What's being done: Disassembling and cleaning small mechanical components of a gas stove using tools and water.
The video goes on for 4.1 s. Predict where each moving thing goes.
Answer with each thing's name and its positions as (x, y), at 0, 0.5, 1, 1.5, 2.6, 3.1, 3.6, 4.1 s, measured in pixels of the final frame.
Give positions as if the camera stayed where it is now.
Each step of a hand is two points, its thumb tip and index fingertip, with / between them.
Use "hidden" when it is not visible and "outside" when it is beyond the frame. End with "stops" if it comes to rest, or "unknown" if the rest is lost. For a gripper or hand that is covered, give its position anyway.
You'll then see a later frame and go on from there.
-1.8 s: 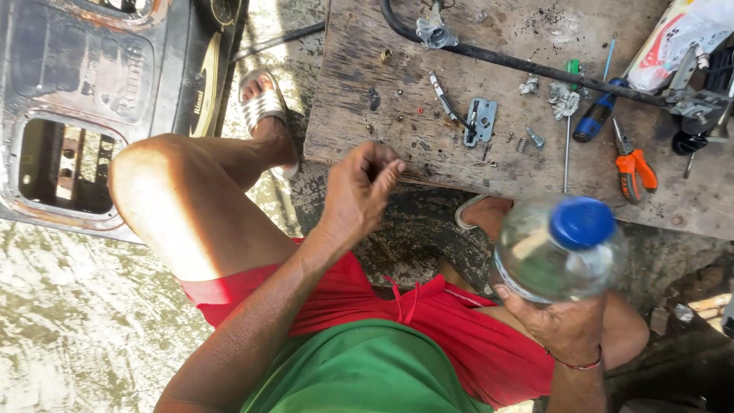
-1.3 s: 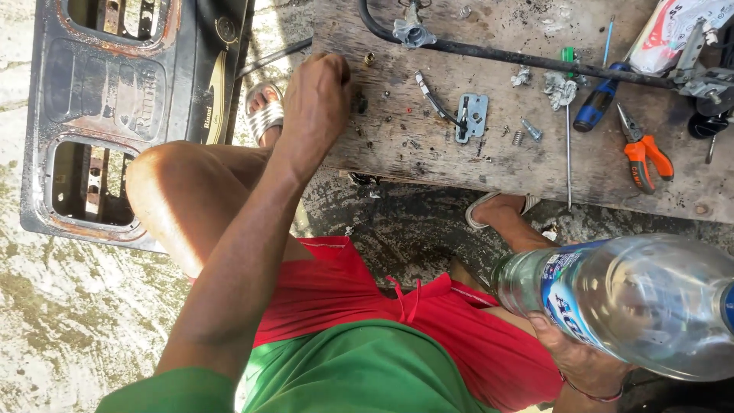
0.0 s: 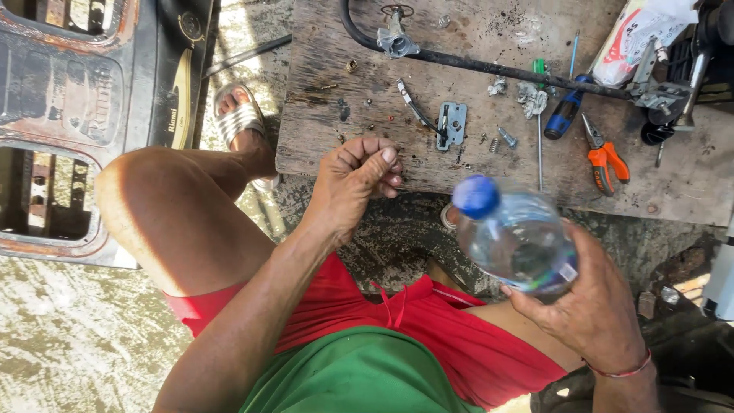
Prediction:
clear plastic water bottle with blue cap: (518, 241) (522, 238) (533, 243) (535, 247) (549, 252) (548, 254) (503, 248) (590, 262)
left hand: (391, 154)/(397, 154) (392, 188)/(396, 177) (396, 196)/(401, 184) (405, 194)/(408, 194) (404, 194)/(411, 199) (406, 198)/(412, 196) (379, 175)/(380, 205) (396, 179)/(398, 201)
right hand: (510, 299)/(561, 218) (530, 283)/(553, 205) (532, 288)/(556, 213) (530, 297)/(563, 219) (550, 302)/(573, 227) (539, 304)/(570, 228) (478, 296)/(536, 240) (520, 290)/(596, 247)

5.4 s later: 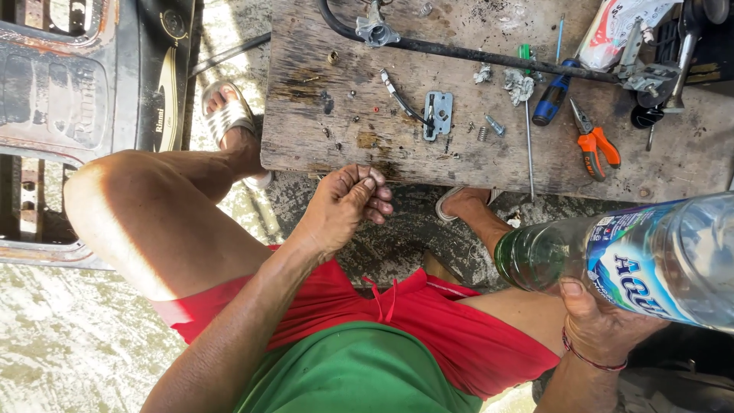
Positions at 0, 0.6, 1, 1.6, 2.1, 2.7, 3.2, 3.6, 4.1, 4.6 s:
clear plastic water bottle with blue cap: (631, 262) (631, 265) (633, 267) (668, 306) (632, 277) (629, 276) (627, 270) (625, 265) (597, 269) (586, 271)
thin small coil spring: hidden (396, 194) (404, 203) (391, 188) (380, 174) (380, 174) hidden hidden hidden hidden
left hand: (372, 182)/(382, 182) (393, 202)/(406, 174) (394, 210)/(392, 183) (464, 361)/(460, 327) (369, 179)/(381, 162) (370, 182)/(378, 166) (439, 383)/(448, 371) (415, 301)/(420, 296) (308, 60)/(309, 61) (279, 53)/(269, 78)
right hand: (574, 286)/(690, 252) (577, 292)/(689, 262) (577, 291)/(696, 261) (619, 385)/(717, 382) (587, 301)/(703, 269) (582, 298)/(696, 267) unknown

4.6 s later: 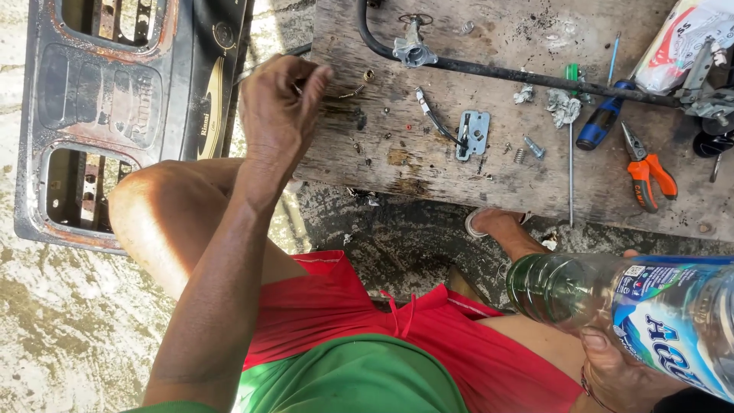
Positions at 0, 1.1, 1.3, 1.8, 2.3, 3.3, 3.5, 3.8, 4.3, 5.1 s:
clear plastic water bottle with blue cap: (640, 312) (645, 321) (657, 336) (665, 348) (657, 346) (643, 334) (642, 332) (633, 327) (625, 324) (520, 241)
left hand: (323, 65)/(312, 89) (405, 150)/(399, 146) (414, 146)/(408, 143) (447, 218)/(440, 218) (458, 244)/(454, 243) (399, 200)/(401, 189) (384, 183)/(400, 154) (382, 184)/(396, 164) (385, 181)/(383, 184) (404, 178)/(417, 170)
right hand: (587, 330)/(715, 301) (580, 352)/(659, 381) (598, 324)/(662, 357) (593, 359)/(698, 328) (593, 360)/(694, 328) (581, 347)/(689, 313) (561, 348)/(683, 315) (548, 361)/(626, 365) (541, 358)/(562, 381) (529, 308)/(573, 227)

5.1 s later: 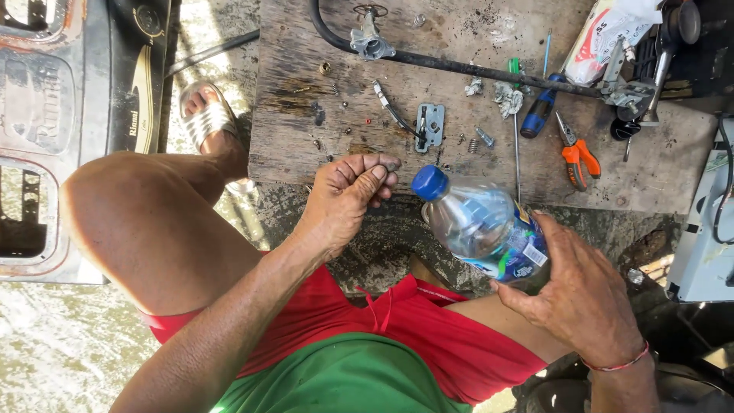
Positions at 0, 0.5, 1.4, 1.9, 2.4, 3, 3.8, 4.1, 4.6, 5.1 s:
clear plastic water bottle with blue cap: hidden hidden outside (705, 180) (642, 179) outside stops
left hand: (382, 174)/(394, 165) (389, 183)/(393, 181) (393, 224)/(391, 224) (352, 176)/(350, 179) (315, 135)/(318, 143) (290, 63)/(291, 66) (273, 60)/(273, 68) (286, 75)/(286, 75) (264, 44)/(264, 56) (418, 249)/(406, 225)
right hand: (503, 291)/(538, 213) (493, 278)/(531, 207) (695, 238)/outside (713, 182)/(705, 177) (633, 229)/(652, 215) (612, 263)/(641, 247) (610, 255)/(624, 244) (604, 255)/(617, 243) (607, 256)/(619, 245) (540, 124)/(546, 111)

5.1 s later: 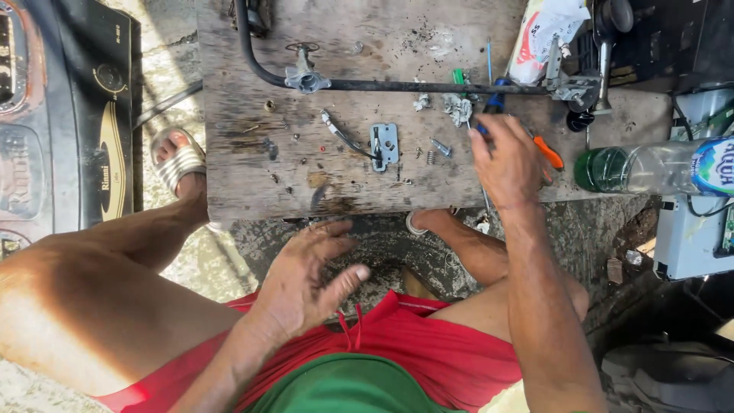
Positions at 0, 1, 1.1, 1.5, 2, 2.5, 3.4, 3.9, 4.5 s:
small gray metal valve body: (458, 109) (422, 242) (399, 274) (379, 277) (378, 269) (390, 290) (359, 228) (345, 199) (355, 236)
left hand: (366, 273)/(356, 250) (390, 302)/(391, 279) (389, 293)/(396, 273) (366, 287)/(375, 286) (375, 279)/(378, 270) (393, 302)/(398, 289) (313, 247)/(315, 237) (299, 239)/(304, 231) (337, 269)/(338, 254)
right hand: (472, 131)/(475, 118) (431, 251)/(428, 245) (405, 282)/(402, 272) (378, 298)/(385, 265) (380, 276)/(376, 265) (386, 286)/(379, 277) (356, 190)/(347, 179) (354, 202)/(342, 199) (361, 244)/(349, 234)

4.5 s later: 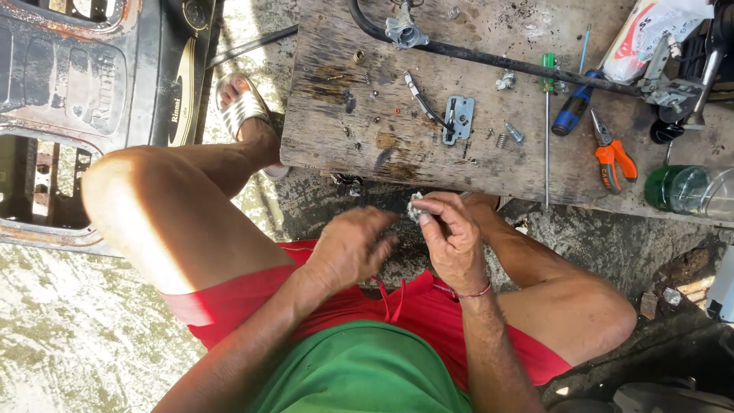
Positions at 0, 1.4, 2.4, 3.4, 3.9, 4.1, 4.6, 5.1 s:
clear plastic water bottle with blue cap: (693, 192) (693, 192) (693, 192) (693, 192) (708, 191) (730, 203) (617, 261) (628, 273)
small gray metal valve body: (416, 208) hidden (574, 150) stops
wide metal coil spring: (501, 141) hidden (460, 212) (451, 191) (446, 181) (437, 170) (468, 176) (466, 196)
left hand: (393, 235)/(395, 221) (401, 235)/(404, 223) (456, 223)/(453, 197) (452, 229)/(456, 214) (443, 187)/(457, 166) (434, 171)/(450, 164) (474, 188)/(473, 174) (464, 203)/(473, 185)
right hand: (424, 215)/(414, 202) (510, 160)/(521, 148) (470, 221)/(477, 204) (726, 290)/outside outside outside (636, 319)/(691, 238) (638, 333)/(660, 241)

